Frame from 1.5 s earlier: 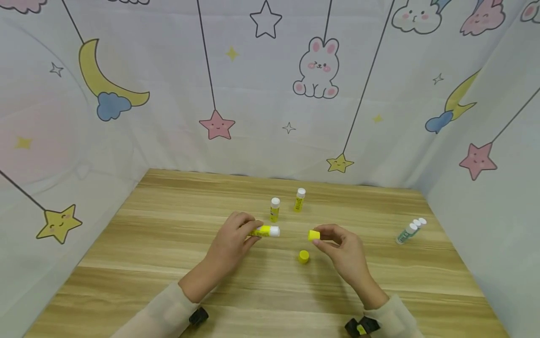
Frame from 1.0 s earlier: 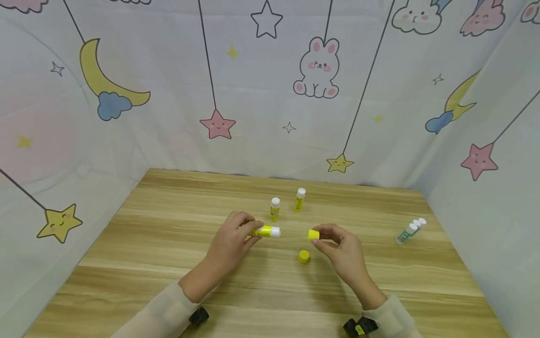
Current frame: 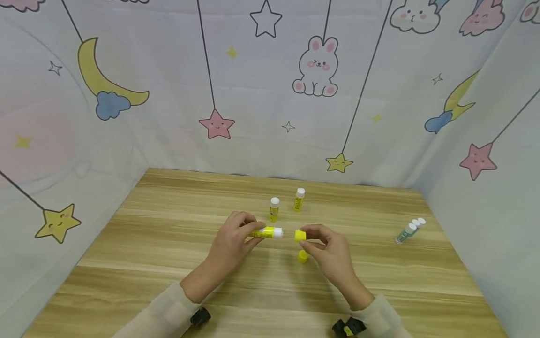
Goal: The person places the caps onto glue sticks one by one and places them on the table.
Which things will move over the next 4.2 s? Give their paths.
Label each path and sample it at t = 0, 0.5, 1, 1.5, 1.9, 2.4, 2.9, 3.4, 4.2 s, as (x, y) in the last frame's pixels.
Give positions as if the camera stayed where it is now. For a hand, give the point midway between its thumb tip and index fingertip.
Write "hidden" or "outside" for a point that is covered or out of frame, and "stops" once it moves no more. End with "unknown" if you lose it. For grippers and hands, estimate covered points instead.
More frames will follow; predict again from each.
yellow glue stick cap: (300, 236) (292, 235) (290, 236) stops
right hand: (294, 235) (287, 233) (284, 234) stops

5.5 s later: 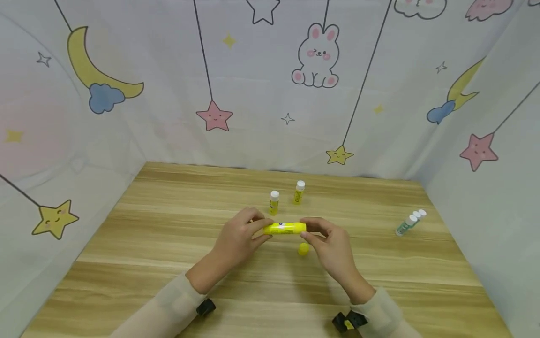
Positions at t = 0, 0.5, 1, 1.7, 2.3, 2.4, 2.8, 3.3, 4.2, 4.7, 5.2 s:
yellow glue stick: (283, 228) (316, 226) (376, 229) (398, 228) stops
yellow glue stick cap: (300, 227) (335, 225) (391, 223) (405, 219) stops
left hand: (269, 228) (262, 225) (260, 223) (257, 223) (257, 223) (257, 223) (256, 221) (263, 215) (268, 204) (269, 202) (272, 203)
right hand: (295, 226) (329, 223) (379, 221) (398, 219) (397, 216) (397, 216) (399, 217) (390, 225) (342, 236) (329, 238) (321, 241)

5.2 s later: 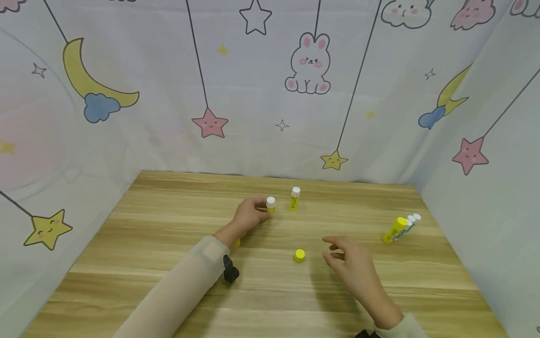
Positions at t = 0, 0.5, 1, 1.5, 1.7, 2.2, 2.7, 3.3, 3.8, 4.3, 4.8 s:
yellow glue stick: (270, 208) (270, 208) (271, 208) (274, 208) (271, 209) (263, 224) (259, 228) (254, 231) stops
yellow glue stick cap: (300, 255) (300, 255) (300, 255) (300, 255) (300, 255) (300, 255) (300, 255) (299, 253) (299, 248) (299, 245) (295, 239)
left hand: (268, 209) (269, 209) (269, 209) (270, 209) (269, 211) (263, 225) (258, 231) (255, 234) (253, 232) stops
right hand: (317, 246) (317, 247) (316, 247) (313, 246) (311, 246) (302, 245) (292, 248) (290, 253) (291, 247) (291, 244) (289, 239)

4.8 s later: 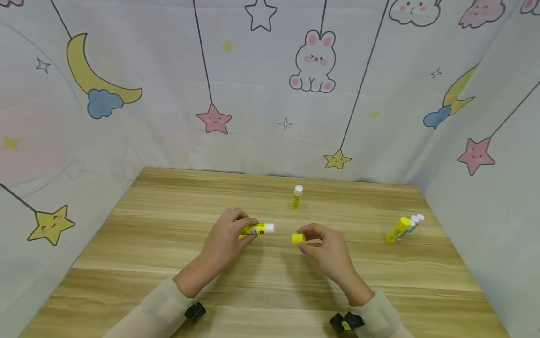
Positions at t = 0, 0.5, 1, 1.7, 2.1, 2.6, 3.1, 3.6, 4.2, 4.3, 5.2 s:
yellow glue stick: (256, 230) (260, 231) (263, 231) (268, 233) (269, 234) (270, 235) (270, 234) (270, 235) (271, 235) stops
yellow glue stick cap: (299, 238) (299, 234) (300, 233) (293, 234) stops
left hand: (254, 230) (256, 231) (258, 231) (263, 234) (265, 234) (266, 234) (266, 234) stops

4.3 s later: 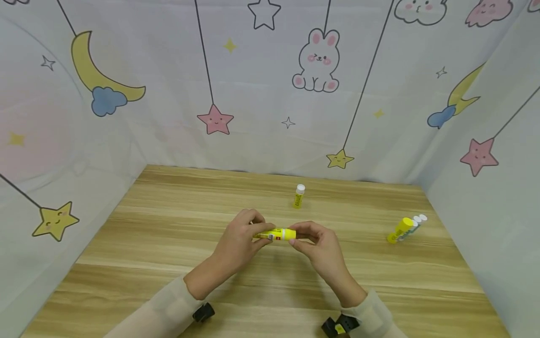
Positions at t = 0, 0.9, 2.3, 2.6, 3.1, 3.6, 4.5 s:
yellow glue stick: (273, 234) (276, 235) (277, 236) (276, 236) (280, 234) (303, 231) (382, 238)
yellow glue stick cap: (290, 234) (291, 235) (292, 236) (291, 236) (298, 234) (322, 231) (396, 233)
left hand: (269, 234) (271, 236) (272, 235) (271, 236) (271, 234) (266, 228) (258, 227)
right hand: (284, 234) (284, 235) (285, 235) (284, 235) (291, 233) (315, 230) (382, 232)

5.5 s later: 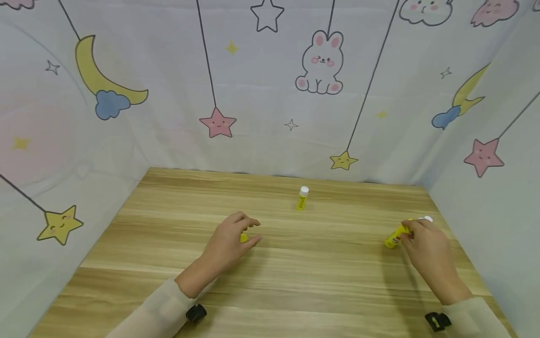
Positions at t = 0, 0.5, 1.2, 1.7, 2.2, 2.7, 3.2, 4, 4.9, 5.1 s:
yellow glue stick: (303, 197) (303, 197) (303, 197) (303, 197) (303, 197) (303, 198) (303, 199) (307, 202) (315, 220) (316, 225)
left hand: (257, 232) (255, 230) (253, 233) (251, 235) (250, 236) (249, 236) (249, 236) (247, 235) stops
right hand: (394, 230) (395, 228) (347, 218) (316, 207) (306, 198) (298, 199) (296, 198) (301, 198) (307, 218) (308, 223)

